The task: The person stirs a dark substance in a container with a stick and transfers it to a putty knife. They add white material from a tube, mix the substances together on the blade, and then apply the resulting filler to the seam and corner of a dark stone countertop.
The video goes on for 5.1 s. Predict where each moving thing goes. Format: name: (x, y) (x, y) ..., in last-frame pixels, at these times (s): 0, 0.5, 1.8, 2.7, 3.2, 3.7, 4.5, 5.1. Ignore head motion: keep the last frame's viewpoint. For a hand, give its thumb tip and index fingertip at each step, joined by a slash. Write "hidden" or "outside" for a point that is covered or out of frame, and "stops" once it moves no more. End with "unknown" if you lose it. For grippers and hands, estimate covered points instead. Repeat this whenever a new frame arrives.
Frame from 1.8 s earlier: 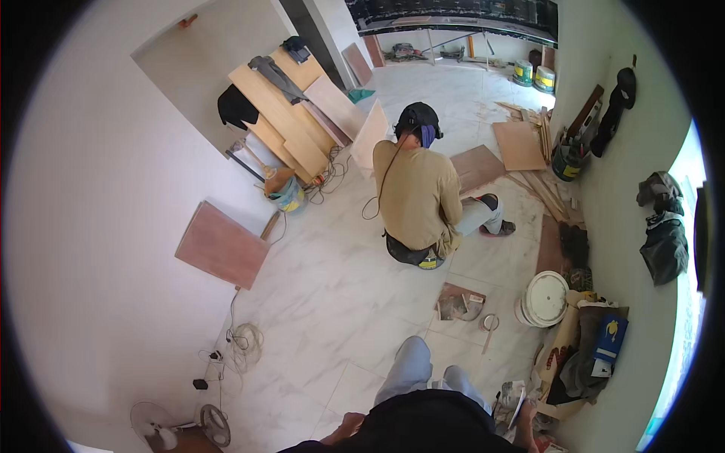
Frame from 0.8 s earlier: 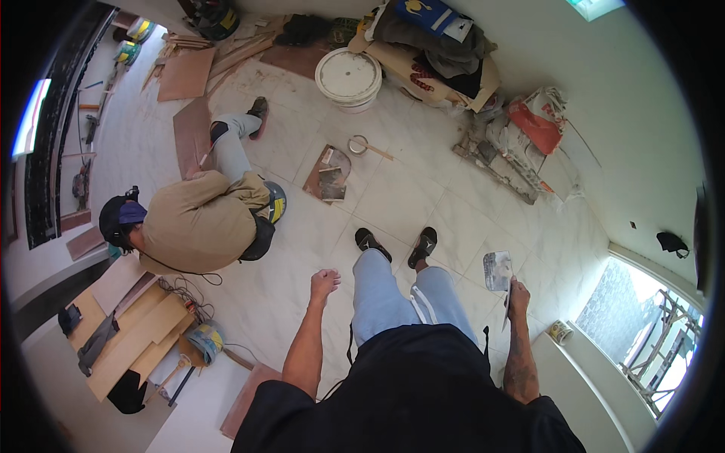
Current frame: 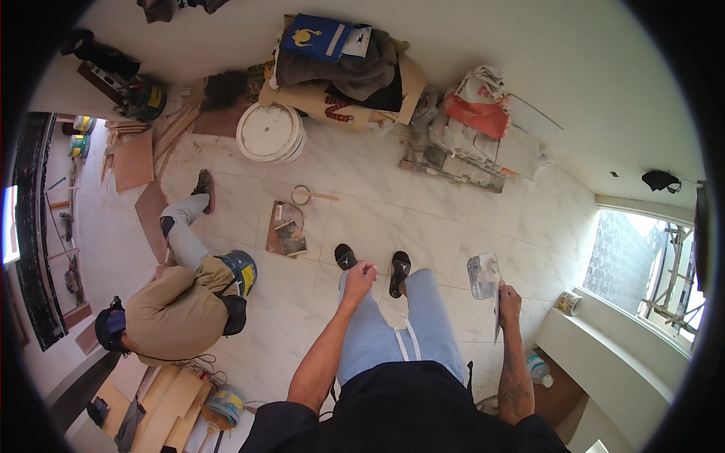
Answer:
small metal can of filler: (302, 196) (302, 196) (319, 194) (338, 192) stops
round metal can lid: (300, 195) (300, 195) (314, 194) (334, 190) (336, 189) (339, 189) (331, 188) (313, 186)
wooden stirring stick: (321, 196) (321, 196) (321, 196) (345, 197) (350, 182) (353, 182) (353, 182) (359, 174)
white-stained putty blade: (484, 276) (416, 220) (366, 184) stops
dark metal putty blade: (497, 317) (444, 245) (390, 187) (384, 186) stops
left hand: (374, 266)/(375, 266) (340, 243)/(334, 241) (322, 201)/(299, 192) (339, 199)/(316, 185) (341, 199)/(324, 187) (343, 198)/(328, 189) (330, 191)/(324, 188) (300, 186)/(303, 187)
right hand: (502, 281)/(496, 291) (427, 217)/(432, 223) (376, 179)/(380, 171) (344, 203)/(347, 202) (348, 186)/(352, 189) (349, 187)/(350, 189) (351, 187)/(353, 189) (361, 179)/(362, 181)

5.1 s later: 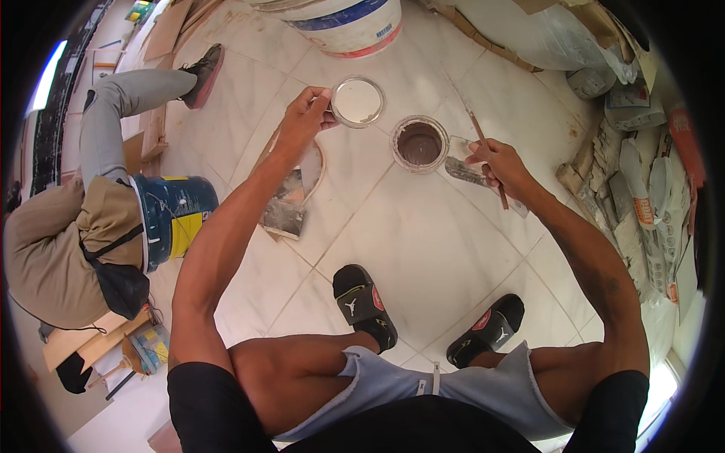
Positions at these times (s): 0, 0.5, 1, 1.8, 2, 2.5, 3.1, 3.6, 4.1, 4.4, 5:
small metal can of filler: (420, 145) (420, 145) (420, 145) (420, 145) (420, 145) (420, 145) (424, 152) (415, 168) (403, 171) stops
round metal can lid: (358, 102) (307, 158) (311, 158) (320, 156) stops
wooden stirring stick: (478, 131) (487, 126) (502, 122) (539, 139) (539, 149) (554, 159) (498, 195) (447, 186) (438, 206) (433, 204) (449, 204)
left hand: (328, 90)/(336, 97) (288, 142)/(292, 148) (362, 148)/(358, 142) (444, 388)/(470, 378) (430, 190)/(440, 121) (420, 181)/(403, 118) (403, 176)/(426, 123) (392, 190)/(407, 132) (384, 198)/(393, 140) (384, 196)/(389, 137) (391, 195)/(393, 137)
right hand: (474, 144)/(472, 152) (484, 137)/(483, 144) (502, 134)/(505, 144) (527, 137)/(532, 146) (531, 148)/(537, 159) (559, 167)/(558, 175) (549, 243)/(547, 230) (517, 219)/(498, 209) (481, 230)/(455, 213) (471, 227)/(451, 216) (484, 219)/(467, 212)

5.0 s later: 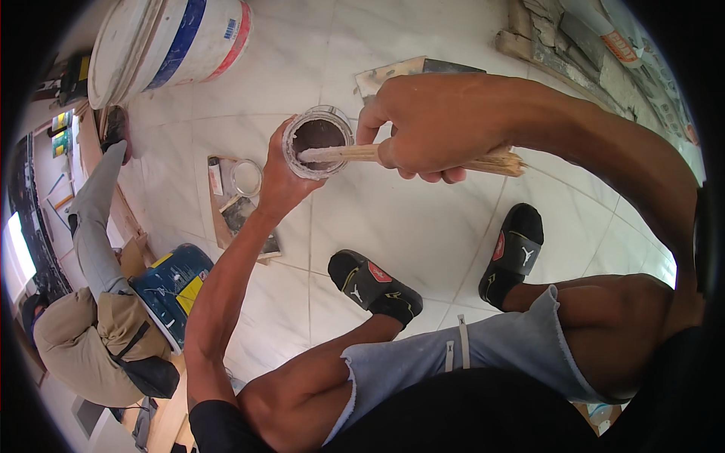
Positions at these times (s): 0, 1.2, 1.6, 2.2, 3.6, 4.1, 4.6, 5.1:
small metal can of filler: (318, 143) (333, 141) (336, 141) (335, 143) (294, 142) stops
wooden stirring stick: (374, 153) (363, 156) (351, 152) (347, 155) (377, 138) (356, 108) (333, 63) (302, 52)
white-stained putty blade: (385, 78) (385, 78) (385, 78) (385, 78) (385, 78) (385, 78) (387, 84) (409, 130)
left hand: (328, 172)/(291, 118) (338, 172)/(305, 114) (339, 171)/(313, 113) (333, 169)/(304, 113) (325, 169)/(272, 128) (429, 163)/(428, 140) (411, 101)/(398, 71) (421, 130)/(414, 116)
right hand: (401, 156)/(390, 154) (409, 168)/(391, 163) (407, 166)/(408, 164) (399, 183)/(383, 169) (453, 160)/(426, 132) (456, 122)/(422, 94) (466, 83)/(416, 43) (453, 68)/(399, 24)

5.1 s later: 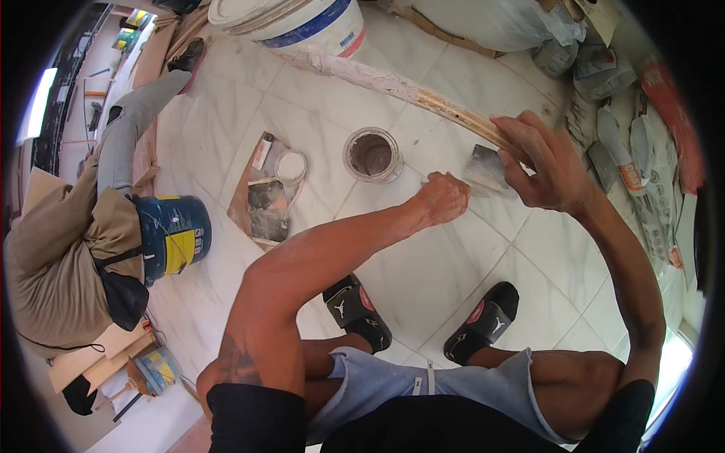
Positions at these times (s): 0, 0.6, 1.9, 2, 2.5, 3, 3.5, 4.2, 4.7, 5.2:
wooden stirring stick: (425, 99) (458, 116) (427, 156) (427, 156) (424, 153) (426, 151) (441, 160) (442, 157) (457, 157) (459, 139)
white-stained putty blade: (451, 188) (398, 254) (338, 118) (337, 119) (333, 116) (332, 110) (337, 108) (337, 99) (339, 96) (304, 106)
left hand: (451, 194)/(450, 182) (381, 265)/(379, 252) (311, 103)/(332, 100) (309, 102)/(333, 104) (308, 101)/(332, 104) (305, 94)/(332, 93) (308, 91)/(335, 90) (304, 82)/(334, 81) (307, 82)/(331, 78) (278, 99)/(298, 96)
right hand: (506, 156)/(494, 116) (527, 167)/(516, 135) (495, 203)/(481, 168) (493, 203)/(477, 170) (491, 192)/(476, 174) (490, 186)/(475, 186) (489, 178)/(471, 192) (484, 168)/(477, 202) (497, 154)/(492, 199) (523, 158)/(518, 141)

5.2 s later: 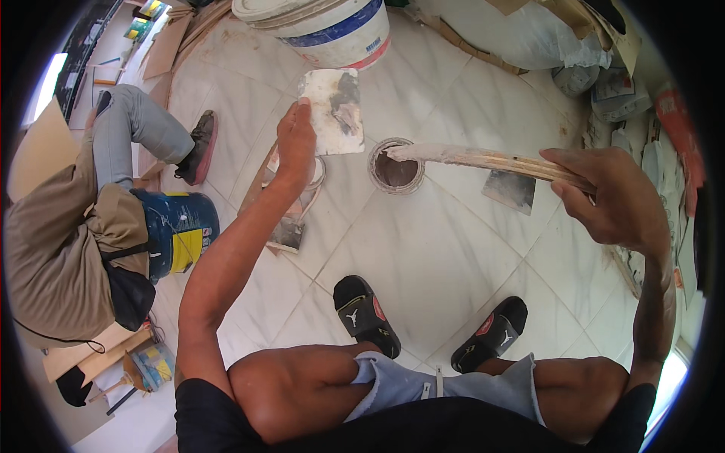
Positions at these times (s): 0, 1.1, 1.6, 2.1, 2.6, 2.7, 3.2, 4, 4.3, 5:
wooden stirring stick: (493, 161) (415, 160) (487, 161) (514, 147) (481, 154) (473, 146) (499, 159) (505, 175) (520, 195) (451, 187)
white-stained putty blade: (332, 111) (354, 165) (365, 178) (364, 178) (369, 184) (368, 185) (368, 194) (379, 186) (380, 192) (369, 190)
left hand: (304, 101)/(324, 99) (331, 144)/(354, 146) (340, 159)/(366, 162) (343, 156)/(369, 162) (348, 160)/(371, 167) (349, 162)/(370, 168) (349, 170)/(369, 178) (358, 161)/(378, 165) (362, 164)/(379, 171) (349, 169)/(368, 170)
right hand: (553, 185)/(547, 166) (440, 190)/(442, 185) (440, 192)/(436, 190) (456, 183)/(460, 185) (456, 205)/(451, 204) (453, 194)/(447, 193) (452, 188)/(452, 187) (472, 211)/(466, 209) (471, 211)/(467, 213) (497, 208)/(489, 207)

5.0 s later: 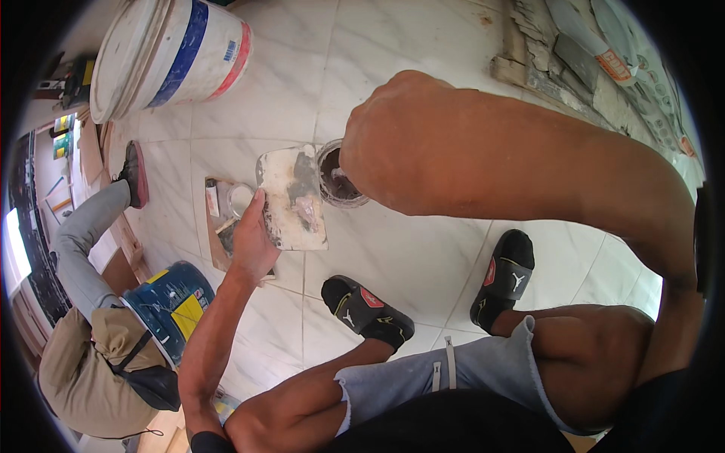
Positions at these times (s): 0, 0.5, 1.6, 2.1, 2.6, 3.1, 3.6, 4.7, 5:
wooden stirring stick: (339, 173) hidden (342, 201) (349, 191) (366, 183) (386, 173) (442, 157) (388, 126) (383, 123)
white-stained putty blade: (292, 198) (298, 199) hidden hidden (312, 213) (296, 198) (290, 178) (275, 169) (268, 162)
right hand: (411, 168)/(404, 169) (397, 192)/(394, 198) (421, 174)/(408, 175) (425, 168)/(415, 166) (412, 214)/(390, 205) (460, 184)/(438, 174) (568, 168)/(535, 145) (521, 114)/(482, 96) (511, 119)/(478, 93)

